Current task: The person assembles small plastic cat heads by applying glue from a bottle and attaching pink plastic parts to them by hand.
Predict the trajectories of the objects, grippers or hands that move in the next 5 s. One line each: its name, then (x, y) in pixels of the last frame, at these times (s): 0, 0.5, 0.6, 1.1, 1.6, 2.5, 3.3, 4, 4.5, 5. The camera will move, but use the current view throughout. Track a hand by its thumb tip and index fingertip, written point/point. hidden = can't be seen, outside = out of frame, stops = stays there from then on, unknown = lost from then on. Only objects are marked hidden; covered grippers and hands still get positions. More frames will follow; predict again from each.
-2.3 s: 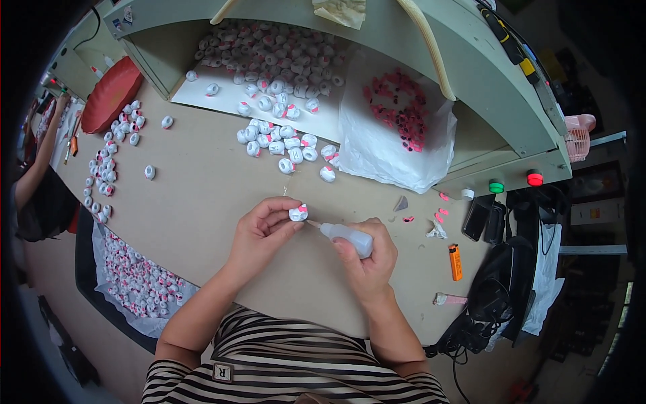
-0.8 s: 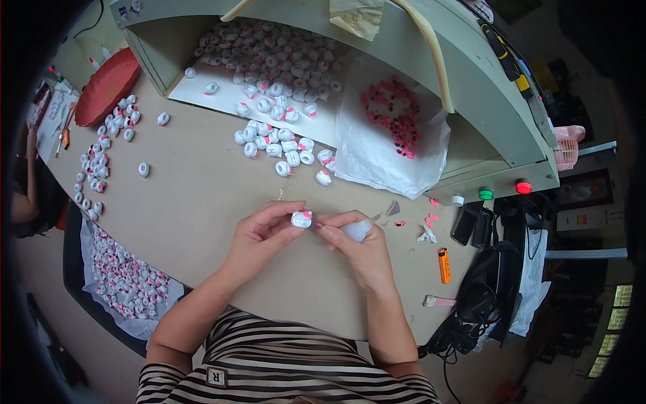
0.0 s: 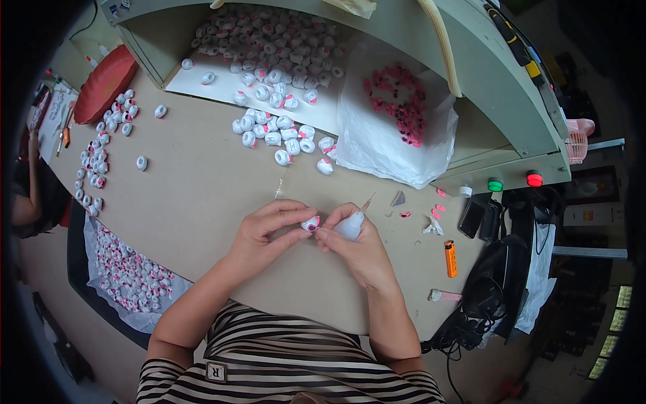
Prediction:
glue bottle: (350, 225) (343, 229) (342, 228) (345, 221) (353, 224) (339, 233) (341, 234) (343, 232) (413, 167) (413, 135)
white plastic cat head: (310, 223) (308, 224) (306, 222) (169, 142) (142, 150) stops
white plastic cat head: (247, 122) (247, 122) (247, 122) (247, 122) (281, 201) (288, 209) stops
left hand: (303, 236)/(313, 213) (299, 228)/(306, 213) (298, 229)/(306, 213) (242, 150)/(236, 133) (284, 215)/(284, 191) (291, 222)/(296, 198) (290, 223)/(294, 198) (288, 222)/(291, 199) (287, 223)/(287, 202) (290, 222)/(294, 202)
right hand: (322, 232)/(330, 224) (311, 236)/(319, 220) (309, 236)/(317, 220) (326, 219)/(326, 209) (352, 229)/(356, 217) (320, 240)/(340, 225) (323, 239)/(343, 227) (325, 236)/(346, 225) (396, 162)/(402, 160) (409, 142)/(418, 135)

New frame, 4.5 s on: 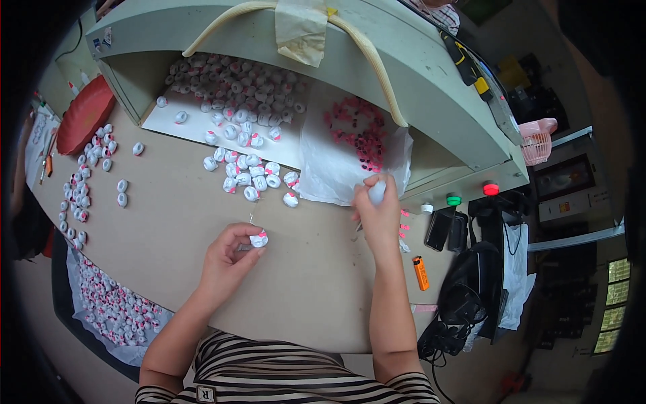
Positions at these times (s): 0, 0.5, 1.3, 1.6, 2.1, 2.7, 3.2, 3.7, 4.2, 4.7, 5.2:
glue bottle: (376, 192) (376, 160) (370, 168) (328, 238) (309, 242) (305, 249) (306, 248) (307, 250) (294, 245) (314, 244) (323, 255)
white plastic cat head: (258, 239) (262, 237) (264, 237) (269, 240) (271, 244) (275, 251) (188, 223) (119, 195) stops
white plastic cat head: (210, 163) (210, 163) (210, 163) (210, 163) (210, 163) (210, 163) (210, 163) (210, 163) (210, 163) (208, 169) (266, 233)
small pink plastic part: hidden hidden (353, 165) (289, 239) (274, 249) (279, 252) hidden hidden hidden hidden hidden
left hand: (261, 253)/(260, 234) (264, 252)/(266, 233) (264, 249)/(264, 226) (266, 251)/(267, 231) (266, 256)/(270, 238) (265, 257)/(272, 244) (168, 220)/(157, 201) outside (198, 157)/(197, 138) (212, 175)/(214, 161) (269, 246)/(270, 224)
right hand: (359, 189)/(365, 186) (372, 168)/(380, 160) (359, 172)/(365, 172) (303, 241)/(302, 238) (282, 250)/(293, 243) (277, 258)/(284, 246) (292, 238)/(283, 230) (305, 231)/(285, 227) (279, 253)/(281, 233) (314, 247)/(309, 242) (312, 262)/(329, 247)

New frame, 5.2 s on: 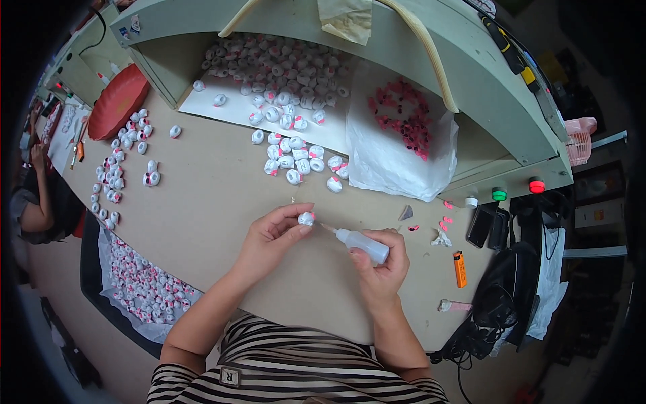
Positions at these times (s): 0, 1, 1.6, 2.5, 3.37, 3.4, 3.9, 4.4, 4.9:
glue bottle: (363, 244) (349, 250) (379, 223) (414, 188) (393, 124) (392, 123) (389, 133) (386, 235) (363, 245)
white plastic cat head: (306, 218) (308, 225) (309, 223) (310, 224) (313, 220) (313, 221) (314, 223) (313, 225) (314, 229)
small pink plastic part: hidden hidden hidden hidden hidden hidden hidden (356, 227) (331, 235)
right hand: (351, 251)/(370, 236) (332, 256)/(353, 240) unknown

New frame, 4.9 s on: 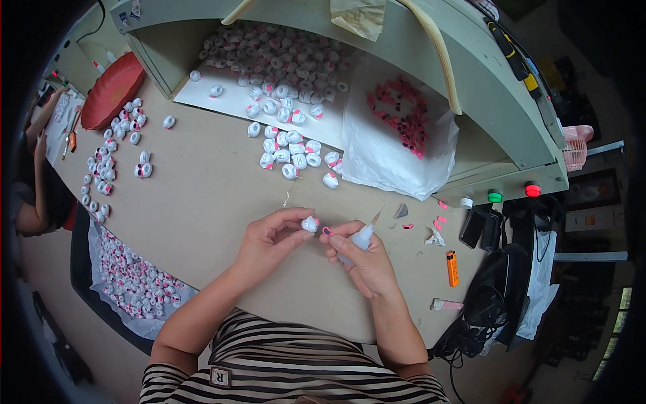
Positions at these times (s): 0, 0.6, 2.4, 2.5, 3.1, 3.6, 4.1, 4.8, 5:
glue bottle: (358, 242) (351, 236) (359, 237) (350, 243) (339, 243) (347, 243) (349, 242) (401, 122) (387, 112)
white plastic cat head: (310, 224) (314, 229) (168, 108) stops
white plastic cat head: (266, 161) (266, 161) (292, 215) stops
left hand: (307, 236)/(311, 214) (309, 240)/(318, 222) (298, 230)/(302, 205) (300, 229)/(302, 207) (299, 231)/(302, 212) stops
right hand: (338, 239)/(333, 230) (325, 239)/(329, 236) (354, 241)/(363, 228) (337, 248)/(355, 234) (322, 250)/(343, 235) (329, 249)/(349, 235) (332, 246)/(351, 233) (391, 120)/(399, 112) (379, 117)/(386, 102)

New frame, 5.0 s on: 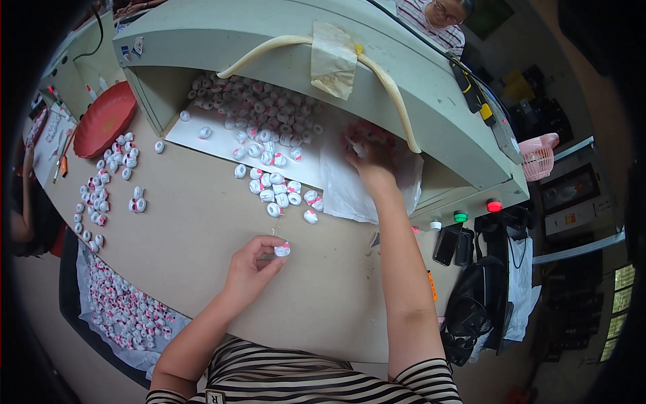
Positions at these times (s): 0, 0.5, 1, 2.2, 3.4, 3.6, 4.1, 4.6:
glue bottle: (358, 149) (367, 182) (329, 259) (320, 262) (337, 259) (328, 268) (321, 269) (322, 269)
white plastic cat head: (282, 249) (282, 248) (284, 251) (291, 261) (139, 182) stops
white plastic cat head: (255, 187) (255, 187) (255, 187) (255, 187) (275, 244) (277, 249) stops
small pink plastic part: hidden (345, 175) (296, 257) (296, 262) hidden hidden hidden hidden
right hand: (351, 155)/(357, 140) (349, 183)/(351, 174) (308, 261)/(307, 258) (295, 270)/(301, 260) (333, 263)/(338, 256) (316, 271)/(331, 261) (305, 274)/(323, 262) unknown

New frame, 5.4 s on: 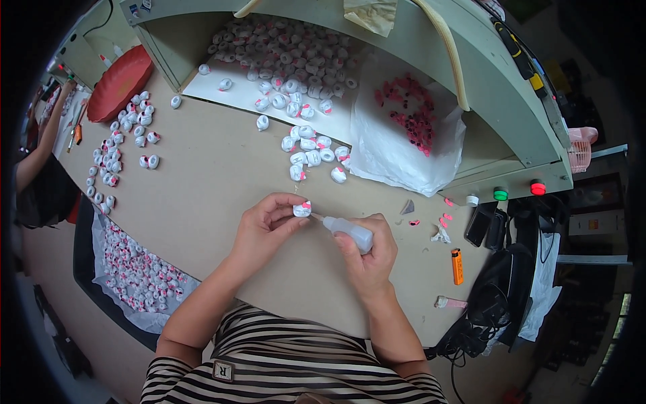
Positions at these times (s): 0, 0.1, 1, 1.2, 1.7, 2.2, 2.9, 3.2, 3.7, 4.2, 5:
glue bottle: (349, 233) (351, 234) (412, 171) (413, 120) (401, 96) (401, 128) (352, 225) (351, 225) (351, 229) (343, 227) (366, 224)
white plastic cat head: (302, 209) (301, 209) (297, 206) (301, 205) (302, 204) (298, 200) (311, 217) (314, 220) (316, 222) (303, 222) hidden
white plastic cat head: (262, 122) (262, 122) (262, 122) (262, 122) (262, 122) (262, 122) (262, 122) (262, 122) (262, 122) (262, 122) (277, 175)
small pink plastic part: hidden hidden hidden hidden hidden (376, 118) (314, 223) (315, 225) (322, 223) (309, 224) hidden
right hand: (331, 237)/(352, 225) (332, 238)/(353, 226) (391, 165)/(398, 161) (402, 120)/(410, 114) (387, 103)/(394, 94) (375, 134)/(381, 125) (325, 230)/(327, 224) (325, 231)/(331, 228) (322, 234)/(335, 221) (318, 232)/(318, 222) (367, 228)/(367, 221)

